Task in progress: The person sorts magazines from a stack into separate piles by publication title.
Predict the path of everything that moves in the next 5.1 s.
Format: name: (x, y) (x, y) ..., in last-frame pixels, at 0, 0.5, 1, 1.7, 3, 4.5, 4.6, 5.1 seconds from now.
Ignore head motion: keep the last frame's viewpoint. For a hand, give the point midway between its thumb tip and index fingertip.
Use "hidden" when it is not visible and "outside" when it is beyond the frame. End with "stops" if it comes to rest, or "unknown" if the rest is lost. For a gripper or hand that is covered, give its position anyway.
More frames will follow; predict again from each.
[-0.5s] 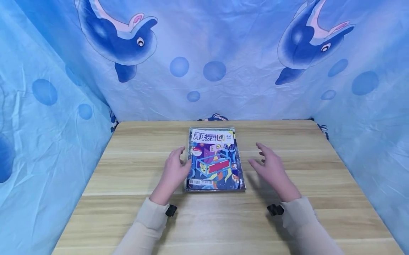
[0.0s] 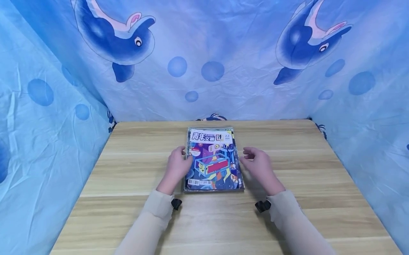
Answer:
colorful purple and blue magazine: (213, 159) (213, 159) (213, 159) (213, 158) (208, 152) (169, 149) (166, 149) (157, 146)
left hand: (184, 152) (184, 151) (185, 152) (188, 153) (184, 153) (144, 150) (140, 149) (132, 146)
right hand: (239, 154) (233, 156) (232, 156) (231, 157) (228, 155) (185, 149) (182, 149) (173, 146)

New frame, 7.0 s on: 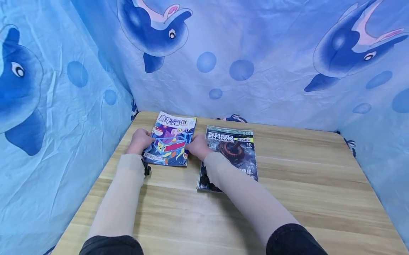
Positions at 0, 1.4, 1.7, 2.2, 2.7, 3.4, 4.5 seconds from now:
left hand: (147, 138) (168, 131) (178, 134) (192, 140) (197, 147) (197, 152) (200, 144)
right hand: (183, 145) (199, 137) (212, 138) (241, 141) (259, 149) (267, 155) (260, 168)

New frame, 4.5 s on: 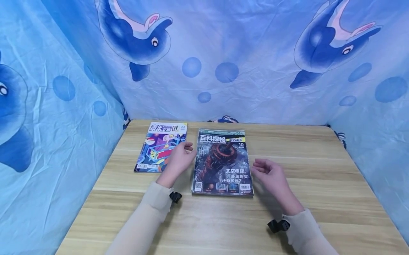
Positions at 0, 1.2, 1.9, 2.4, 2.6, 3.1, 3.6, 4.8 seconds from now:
left hand: (190, 147) (195, 138) (196, 141) (194, 140) (195, 139) (198, 143) (201, 143) (202, 143)
right hand: (251, 166) (248, 174) stops

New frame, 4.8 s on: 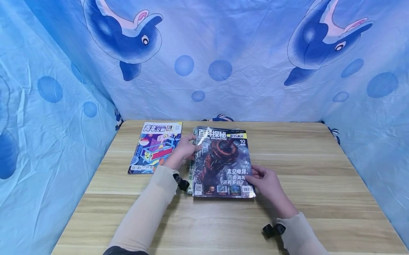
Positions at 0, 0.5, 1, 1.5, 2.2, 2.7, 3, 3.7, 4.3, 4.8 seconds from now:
dark science magazine: (223, 161) (219, 162) (214, 165) (200, 171) (179, 187) (167, 200) (161, 206) (155, 217) (153, 220) (153, 220)
left hand: (197, 143) (193, 143) (186, 143) (172, 149) (152, 163) (140, 176) (136, 181) (129, 195) (126, 196) (124, 195)
right hand: (246, 173) (242, 175) (237, 180) (222, 189) (201, 207) (187, 220) (181, 227) (175, 239) stops

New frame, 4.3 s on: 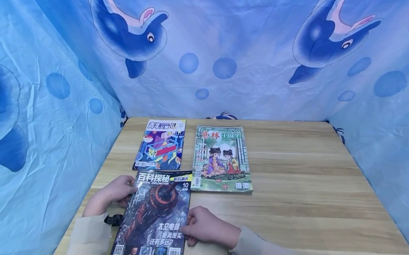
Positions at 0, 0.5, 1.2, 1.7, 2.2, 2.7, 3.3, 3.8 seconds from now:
left hand: (130, 191) (129, 190) (137, 173) (158, 158) (172, 150) (184, 149) (188, 149) (189, 150)
right hand: (178, 234) (179, 233) (185, 221) (195, 201) (208, 178) (226, 163) (244, 155) (249, 155)

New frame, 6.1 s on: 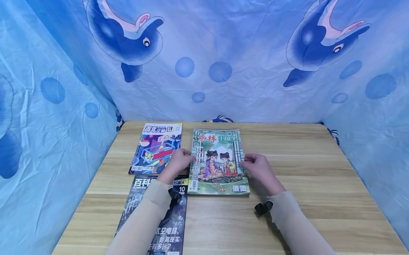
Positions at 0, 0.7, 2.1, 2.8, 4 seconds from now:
green illustrated magazine: (218, 161) (219, 161) (223, 157) (238, 157) (281, 155)
left hand: (190, 156) (192, 155) (196, 155) (209, 154) (255, 151)
right hand: (241, 160) (240, 160) (245, 161) (257, 160) (299, 158)

